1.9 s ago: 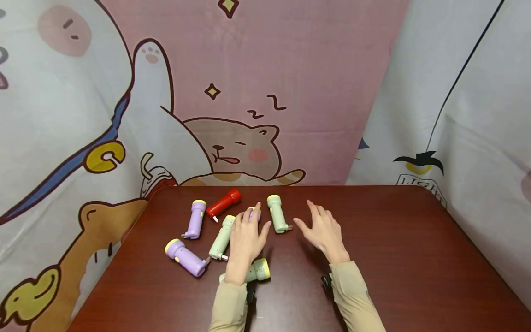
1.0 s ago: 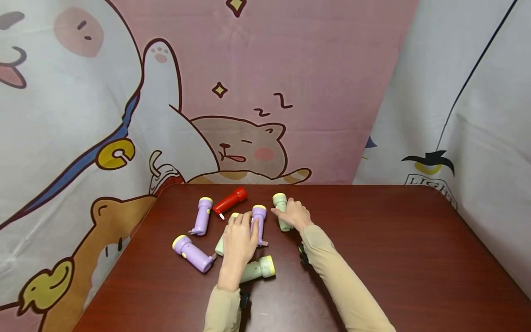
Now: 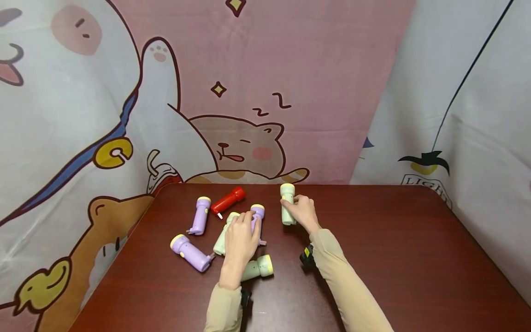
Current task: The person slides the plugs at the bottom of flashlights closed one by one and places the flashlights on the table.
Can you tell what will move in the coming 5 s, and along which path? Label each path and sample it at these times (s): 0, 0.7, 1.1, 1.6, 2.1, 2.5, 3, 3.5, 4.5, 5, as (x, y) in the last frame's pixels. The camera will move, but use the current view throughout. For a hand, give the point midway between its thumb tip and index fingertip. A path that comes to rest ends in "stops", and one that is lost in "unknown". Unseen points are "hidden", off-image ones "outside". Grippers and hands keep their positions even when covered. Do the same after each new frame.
left hand: (260, 217) (289, 220) (293, 221) stops

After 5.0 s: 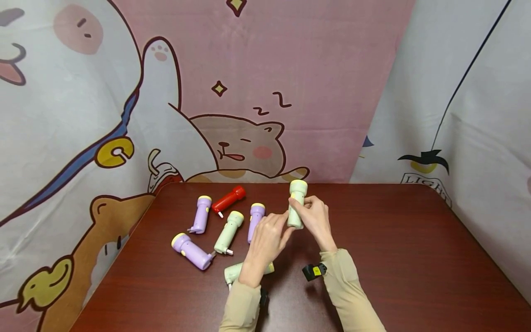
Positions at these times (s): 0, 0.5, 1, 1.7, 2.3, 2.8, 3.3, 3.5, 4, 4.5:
pale green flashlight: (297, 204) (297, 205) (297, 206) (299, 206) (328, 205) (366, 211) (392, 216) (394, 218) (393, 222) (390, 222)
left hand: (295, 221) (295, 221) (294, 221) (297, 222) (278, 218) (250, 213) (226, 212) stops
right hand: (298, 203) (299, 203) (300, 203) (301, 203) (331, 203) (370, 209) (396, 213) (398, 215) (399, 220) (394, 216)

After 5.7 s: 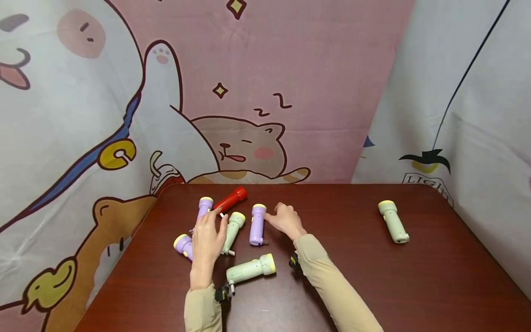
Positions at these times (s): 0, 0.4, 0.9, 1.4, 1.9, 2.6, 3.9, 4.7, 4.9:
purple flashlight: (257, 225) (257, 225) (258, 224) (263, 222) (269, 211) (279, 203) (281, 205) stops
left hand: (226, 213) (227, 213) (229, 214) (235, 214) (250, 214) (276, 220) (281, 222) stops
right hand: (272, 214) (259, 226) (259, 224) (263, 223) (271, 213) (281, 206) (284, 207) stops

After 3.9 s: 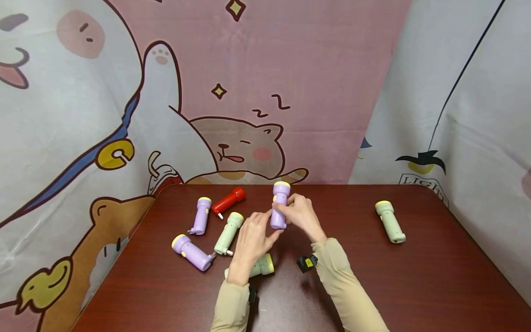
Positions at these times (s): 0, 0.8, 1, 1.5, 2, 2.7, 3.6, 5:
purple flashlight: (280, 205) (280, 206) (280, 206) (280, 206) (281, 207) (280, 206) (282, 207) (299, 206)
right hand: (282, 207) (283, 208) (282, 209) (283, 208) (283, 209) (283, 210) (285, 210) (303, 207)

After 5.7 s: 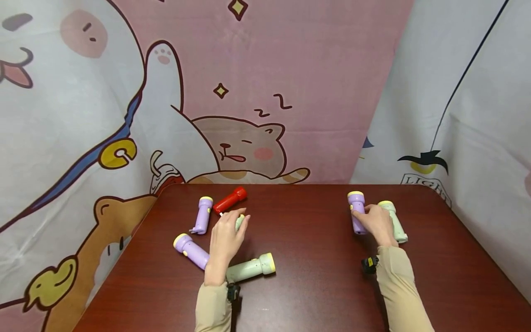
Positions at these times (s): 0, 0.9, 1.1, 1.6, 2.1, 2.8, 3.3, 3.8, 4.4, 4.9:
purple flashlight: (358, 212) (368, 221) stops
pale green flashlight: (251, 268) (251, 268) (251, 268) (251, 268) (251, 268) (251, 268) (249, 269) (251, 268) (268, 238) (281, 219)
left hand: (250, 214) (228, 212) (227, 212) (226, 213) (227, 213) (227, 213) (227, 213) (229, 213) (233, 213) (247, 213)
right hand: (362, 213) (373, 224) (374, 224) (376, 220) (342, 211) (252, 251) (244, 276) (248, 274) (262, 240) (278, 222)

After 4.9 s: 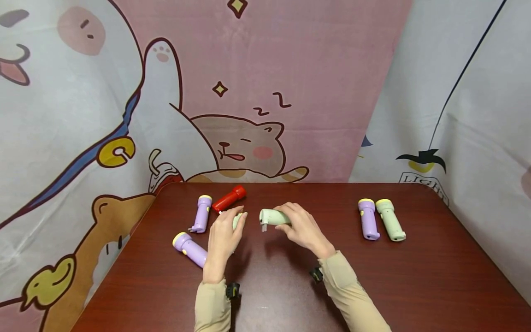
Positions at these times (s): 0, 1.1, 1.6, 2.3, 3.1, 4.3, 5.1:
left hand: (247, 211) (273, 215) (274, 216) stops

